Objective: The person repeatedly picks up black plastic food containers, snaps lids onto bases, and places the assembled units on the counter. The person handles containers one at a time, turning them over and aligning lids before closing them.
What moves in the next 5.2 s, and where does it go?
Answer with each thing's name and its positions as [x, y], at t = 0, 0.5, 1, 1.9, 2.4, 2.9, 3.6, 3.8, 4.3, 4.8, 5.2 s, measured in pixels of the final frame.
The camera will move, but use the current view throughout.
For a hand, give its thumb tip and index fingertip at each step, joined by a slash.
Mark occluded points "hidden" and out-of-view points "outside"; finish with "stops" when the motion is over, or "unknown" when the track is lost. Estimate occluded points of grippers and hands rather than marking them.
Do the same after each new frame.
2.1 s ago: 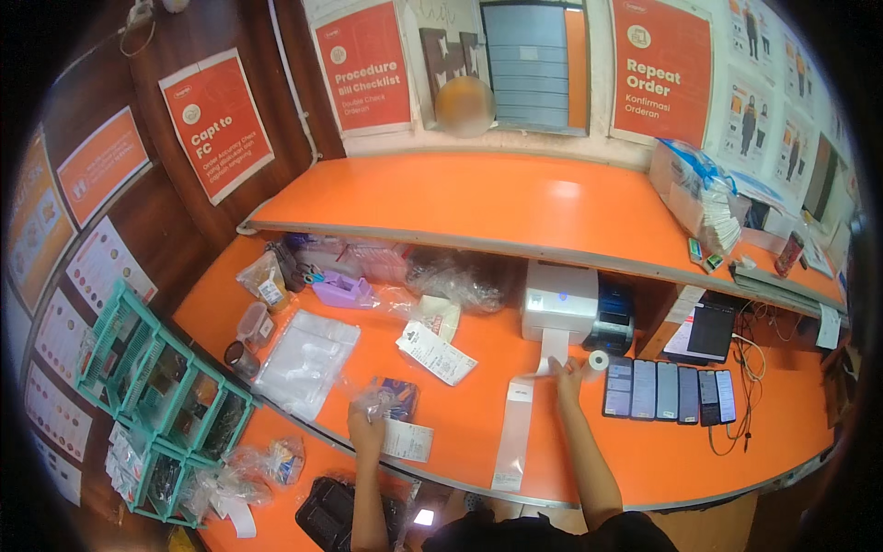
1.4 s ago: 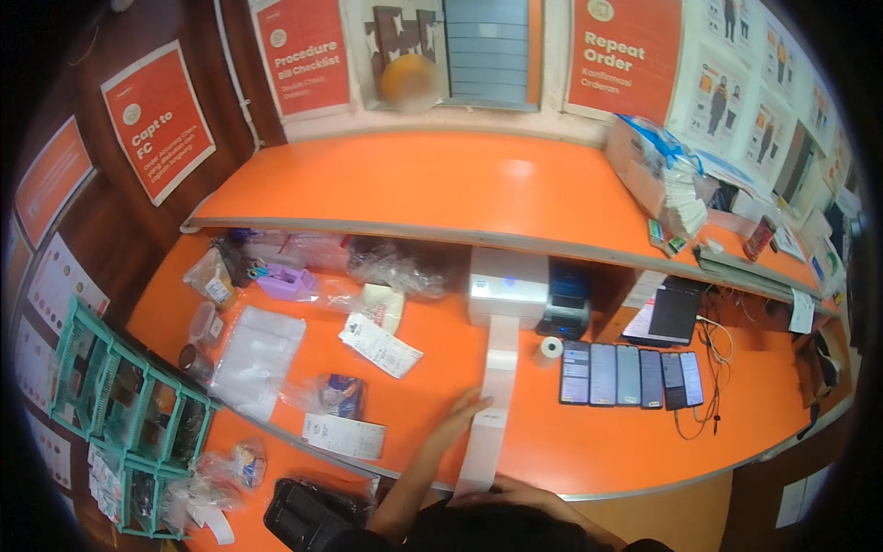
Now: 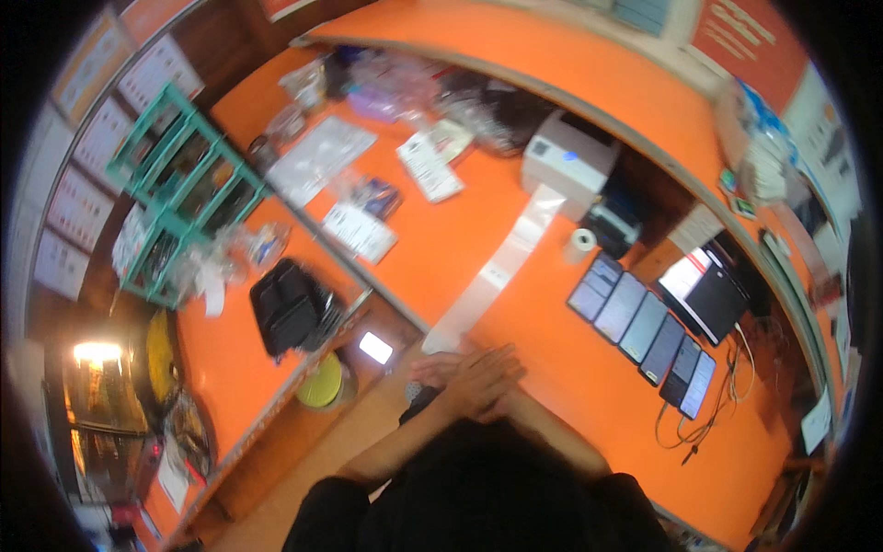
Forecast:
black compartment food tray: [288, 308] [288, 308] [288, 308] [254, 360] [236, 370] stops
stack of black food trays: [299, 315] [299, 315] [299, 315] [299, 315] [306, 302] [328, 310] [301, 286] [282, 270] [258, 231] [288, 295] [265, 278]
clear plastic wrapper bag: [315, 319] [315, 319] [315, 319] [315, 319] [312, 307] [336, 318] [309, 303] [310, 307] [273, 361] [215, 407] [191, 405]
left hand: [506, 396]/[528, 372] [405, 396]/[404, 386] [364, 412]/[370, 402] [260, 389]/[257, 389] [271, 332]/[260, 328] [300, 293]/[300, 290] [292, 288]/[301, 276] [286, 301]/[295, 291] [239, 362]/[245, 355] [192, 423]/[193, 426] [218, 333]/[217, 330]
right hand: [464, 337]/[462, 323] [481, 343]/[457, 359] [526, 324]/[535, 315] [325, 340]/[320, 332] [317, 298]/[319, 288] [309, 283]/[296, 268] [288, 274]/[280, 256] [272, 259]/[261, 233] [281, 191]/[299, 172] [293, 260]/[303, 242] [272, 275]/[276, 242]

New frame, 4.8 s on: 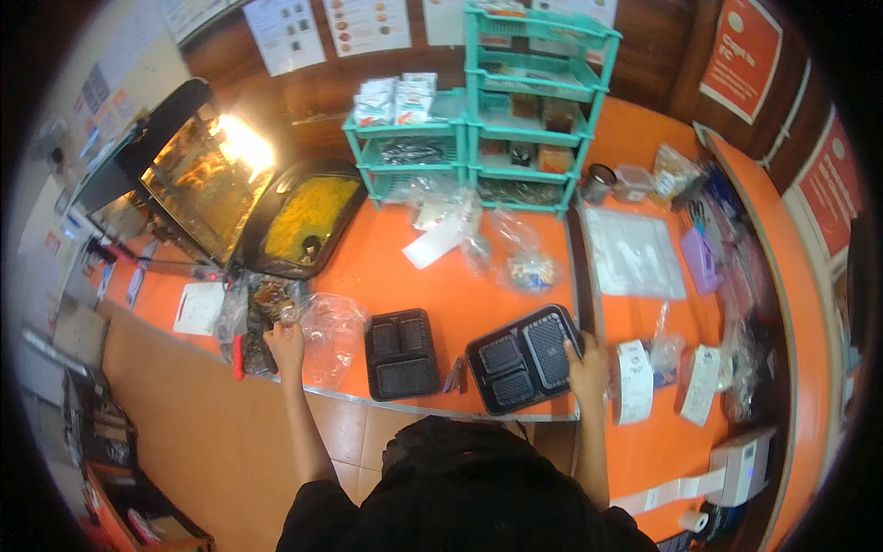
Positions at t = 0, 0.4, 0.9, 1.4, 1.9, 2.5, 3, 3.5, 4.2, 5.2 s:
stack of black food trays: [527, 359] [537, 339] [504, 350] [504, 351] [504, 349] [475, 345] [453, 321] [468, 317] [554, 372] [557, 380]
stack of black food trays: hidden hidden hidden hidden hidden [513, 352] [539, 365] [534, 365] [550, 365] [550, 365]
left hand: [289, 327]/[285, 327] [430, 320]/[428, 311] [519, 345]/[505, 317] [516, 346]/[505, 318] [492, 323]/[497, 326] [470, 323]/[477, 326] [425, 293]/[435, 297] [450, 294]/[461, 302] [535, 374]/[542, 370] [538, 372]/[544, 370]
right hand: [567, 344]/[584, 334] [546, 344]/[584, 328] [516, 366]/[526, 350] [513, 361]/[527, 349] [507, 355]/[525, 334] [492, 355]/[509, 318] [567, 373]/[594, 338] [567, 368]/[584, 348] [555, 349]/[562, 318] [566, 372]/[576, 356]

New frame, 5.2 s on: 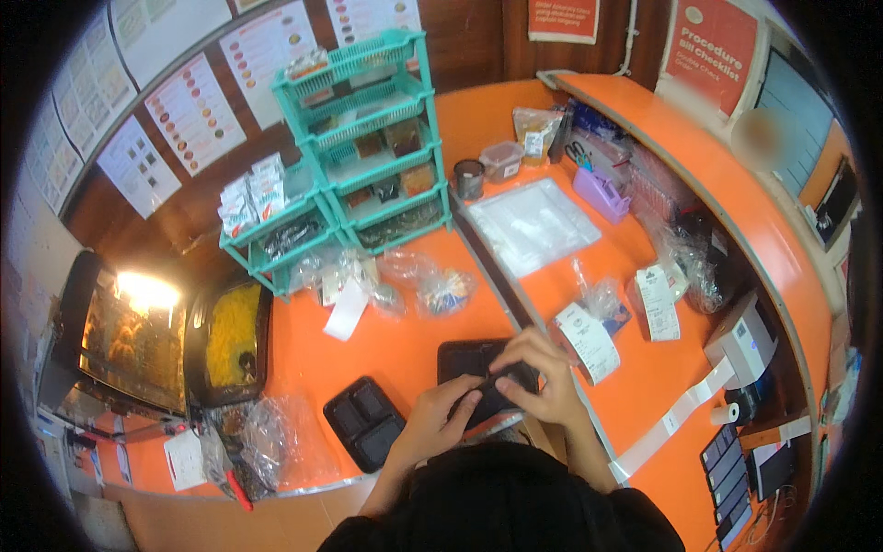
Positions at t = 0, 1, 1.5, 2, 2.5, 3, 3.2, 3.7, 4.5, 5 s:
stack of black food trays: [497, 391] [482, 389] [476, 366] [484, 357] [481, 357] [484, 356] [484, 353] [426, 361] [387, 418] [508, 393]
left hand: [476, 392]/[481, 387] [483, 408]/[468, 333] [496, 404]/[484, 331] [516, 403]/[497, 327] [517, 400]/[500, 329] [519, 400]/[500, 330] [519, 397]/[500, 327] [465, 379]/[416, 333] [312, 398]/[332, 377] [486, 368]/[491, 375]
right hand: [500, 382]/[500, 364] [475, 388]/[480, 396] [493, 389]/[498, 395] [516, 386]/[524, 390] [518, 397]/[516, 392] [521, 392]/[519, 389] [520, 391]/[519, 385] [464, 366]/[447, 357] [460, 409]/[445, 400] [549, 350]/[548, 342]

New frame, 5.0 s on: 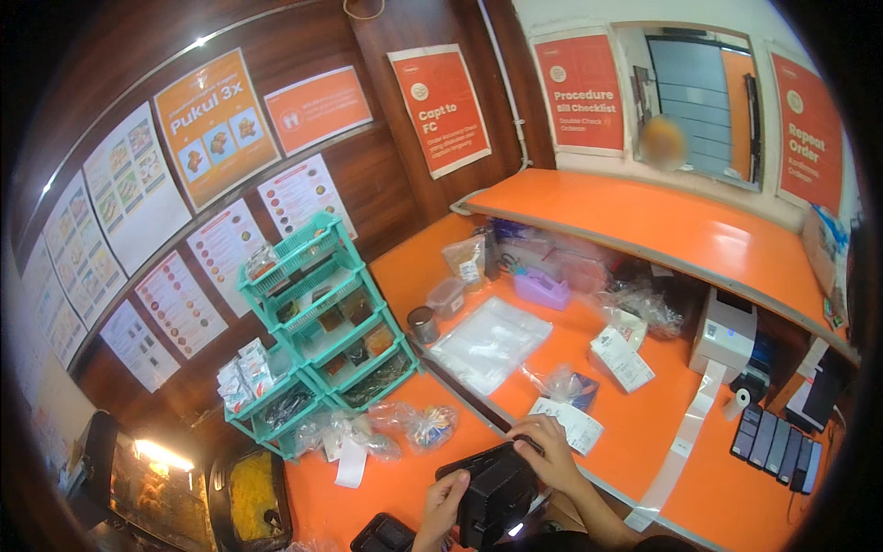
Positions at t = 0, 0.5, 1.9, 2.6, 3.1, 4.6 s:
stack of black food trays: [490, 490] [472, 486] [455, 446] [452, 448] [446, 444] [461, 445]
left hand: [464, 477]/[473, 481] [471, 466]/[469, 473] [484, 469]/[480, 451] [487, 474]/[466, 449] [496, 480]/[444, 445] [488, 474]/[471, 447]
right hand: [513, 446]/[511, 440] [491, 477]/[498, 482] [508, 486]/[511, 484] [507, 489]/[513, 487] [501, 482]/[504, 483] [500, 478]/[502, 474]

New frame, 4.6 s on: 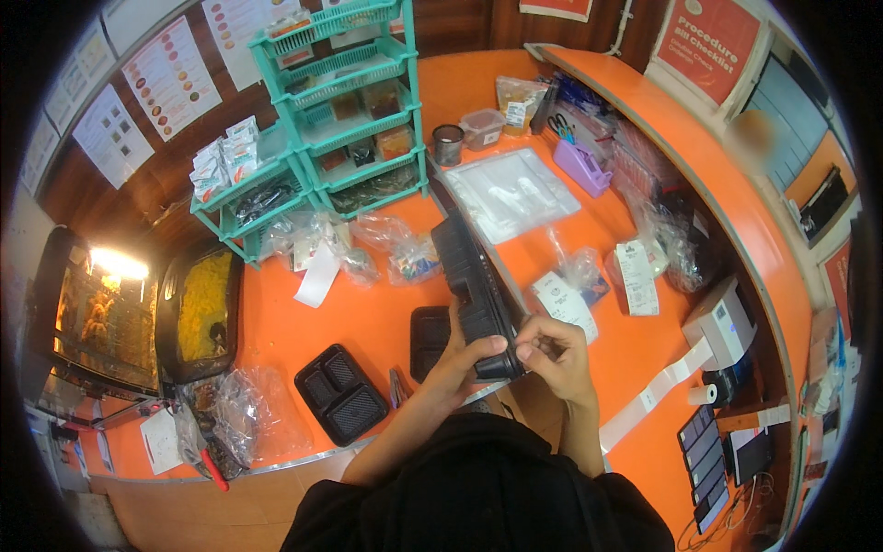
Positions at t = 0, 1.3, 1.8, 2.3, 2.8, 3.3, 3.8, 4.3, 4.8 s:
left hand: [498, 342]/[475, 299] [495, 335]/[466, 304] [495, 327]/[477, 302] [499, 336]/[475, 306] [498, 334]/[468, 301] [493, 325]/[465, 297] [491, 324]/[458, 291] [491, 327]/[463, 294] [499, 330]/[469, 298]
right hand: [515, 354]/[518, 350] [517, 356]/[518, 341] [519, 355]/[522, 334] [521, 363]/[524, 342] [519, 357]/[520, 336] [523, 340]/[533, 319] stops

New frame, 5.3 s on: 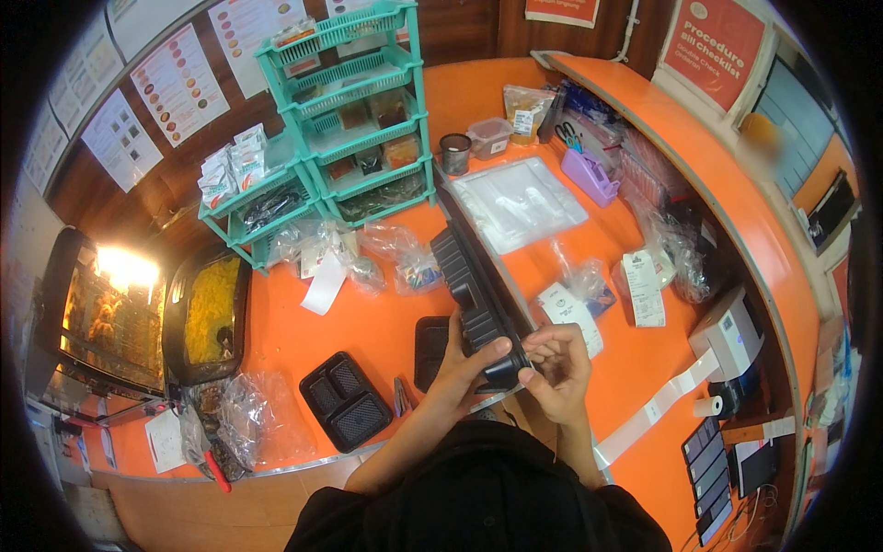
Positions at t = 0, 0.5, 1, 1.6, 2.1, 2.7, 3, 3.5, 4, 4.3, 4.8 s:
stack of black food trays: [477, 302] [480, 301] [482, 300] [474, 295] [468, 296] [469, 296] [470, 298] [472, 300] [486, 308] [527, 298] [489, 319]
black compartment food tray: hidden hidden hidden hidden hidden hidden hidden hidden hidden [398, 336] [344, 394]
left hand: [503, 344]/[473, 307] [501, 346]/[475, 306] [490, 348]/[475, 306] [478, 342]/[474, 302] [487, 354]/[472, 309] [492, 353]/[469, 305] [494, 354]/[466, 304] [496, 355]/[472, 311] [448, 352]/[448, 316] [377, 368]/[375, 350] [324, 380]/[301, 371]
right hand: [521, 372]/[537, 336] [517, 375]/[532, 343] [514, 372]/[528, 344] [507, 367]/[523, 337] [501, 373]/[515, 347] [504, 368]/[515, 338] [510, 370]/[514, 337] [511, 371]/[508, 349] [479, 353]/[485, 340] [582, 312]/[585, 307] [546, 318]/[548, 339]

